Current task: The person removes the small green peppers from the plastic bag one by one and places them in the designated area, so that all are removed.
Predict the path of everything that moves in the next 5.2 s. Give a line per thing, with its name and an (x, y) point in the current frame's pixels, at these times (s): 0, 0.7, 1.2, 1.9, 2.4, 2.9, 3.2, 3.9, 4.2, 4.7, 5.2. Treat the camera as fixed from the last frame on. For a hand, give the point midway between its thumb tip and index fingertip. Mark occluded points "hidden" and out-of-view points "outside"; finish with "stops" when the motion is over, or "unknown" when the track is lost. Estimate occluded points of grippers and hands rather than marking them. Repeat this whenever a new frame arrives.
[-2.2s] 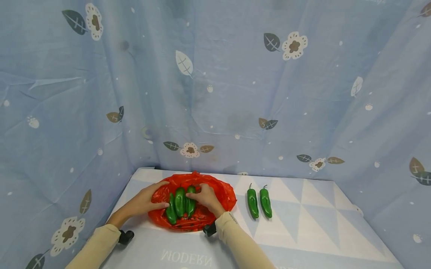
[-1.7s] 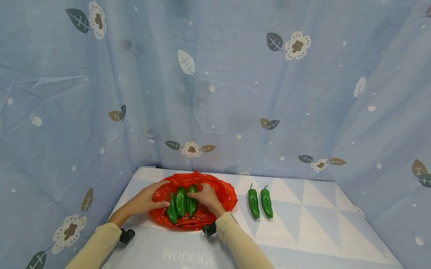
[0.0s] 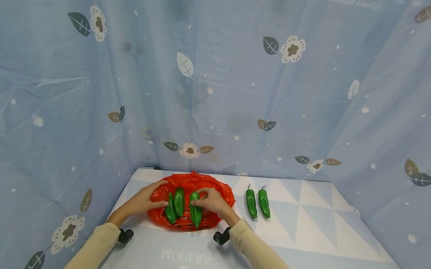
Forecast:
small green pepper: (196, 209) (199, 208) (205, 205) (218, 201) (228, 201) (236, 199) (238, 198) (246, 198) (251, 197) (256, 198) (261, 199)
right hand: (191, 199) (194, 197) (200, 193) (214, 190) (224, 189) (233, 188) (235, 187) (244, 186) (249, 185) (254, 186) (259, 187)

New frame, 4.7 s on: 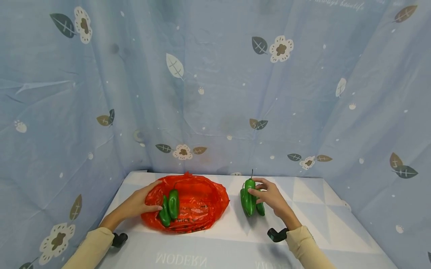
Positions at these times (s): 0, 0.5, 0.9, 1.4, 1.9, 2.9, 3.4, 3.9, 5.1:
small green pepper: (250, 197) (255, 198) (261, 199) (268, 200) (274, 202) stops
right hand: (248, 185) (253, 186) (259, 186) (267, 188) (272, 191) (271, 193) (269, 194) (269, 193) (266, 189)

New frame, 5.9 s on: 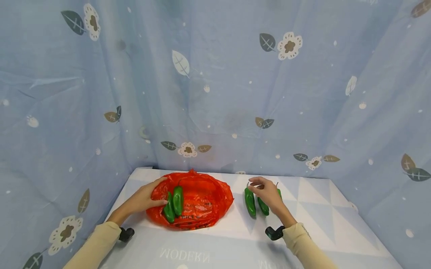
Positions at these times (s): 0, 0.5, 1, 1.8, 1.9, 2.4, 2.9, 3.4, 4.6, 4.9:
right hand: (247, 184) (231, 182) (215, 183) (192, 191) (191, 191) (185, 191) (181, 190) (179, 191) (175, 196) (174, 198)

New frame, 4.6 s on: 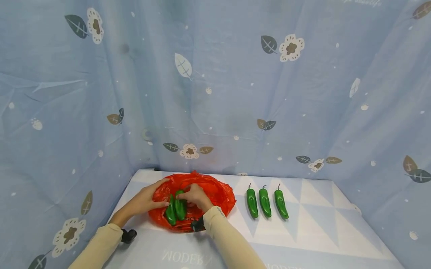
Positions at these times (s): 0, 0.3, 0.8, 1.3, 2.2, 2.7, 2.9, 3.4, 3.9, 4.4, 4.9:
small green pepper: (181, 205) (182, 208) (183, 210) (184, 210) (192, 213) (198, 212) (201, 210) (210, 204) (218, 200) (230, 200) (241, 199)
right hand: (177, 198) (176, 199) (176, 201) (177, 198) (185, 199) (190, 197) (194, 195) (202, 189) (212, 185) (224, 185) (236, 184)

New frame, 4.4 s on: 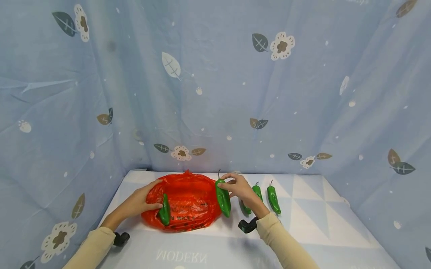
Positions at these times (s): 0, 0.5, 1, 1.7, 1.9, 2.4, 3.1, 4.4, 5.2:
small green pepper: (223, 198) (234, 198) (244, 198) (257, 199) (260, 200) (267, 202) (271, 200) (286, 202) (285, 201)
right hand: (217, 183) (229, 183) (239, 183) (252, 184) (256, 185) (262, 185) (268, 185) (283, 187) (283, 187)

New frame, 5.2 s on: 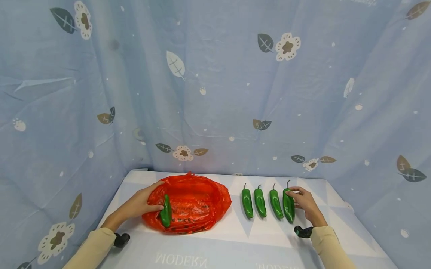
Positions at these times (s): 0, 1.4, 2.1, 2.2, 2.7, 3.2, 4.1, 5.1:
right hand: (286, 191) (287, 193) (290, 195) (291, 196) (291, 191) (272, 184) (232, 190) (209, 189)

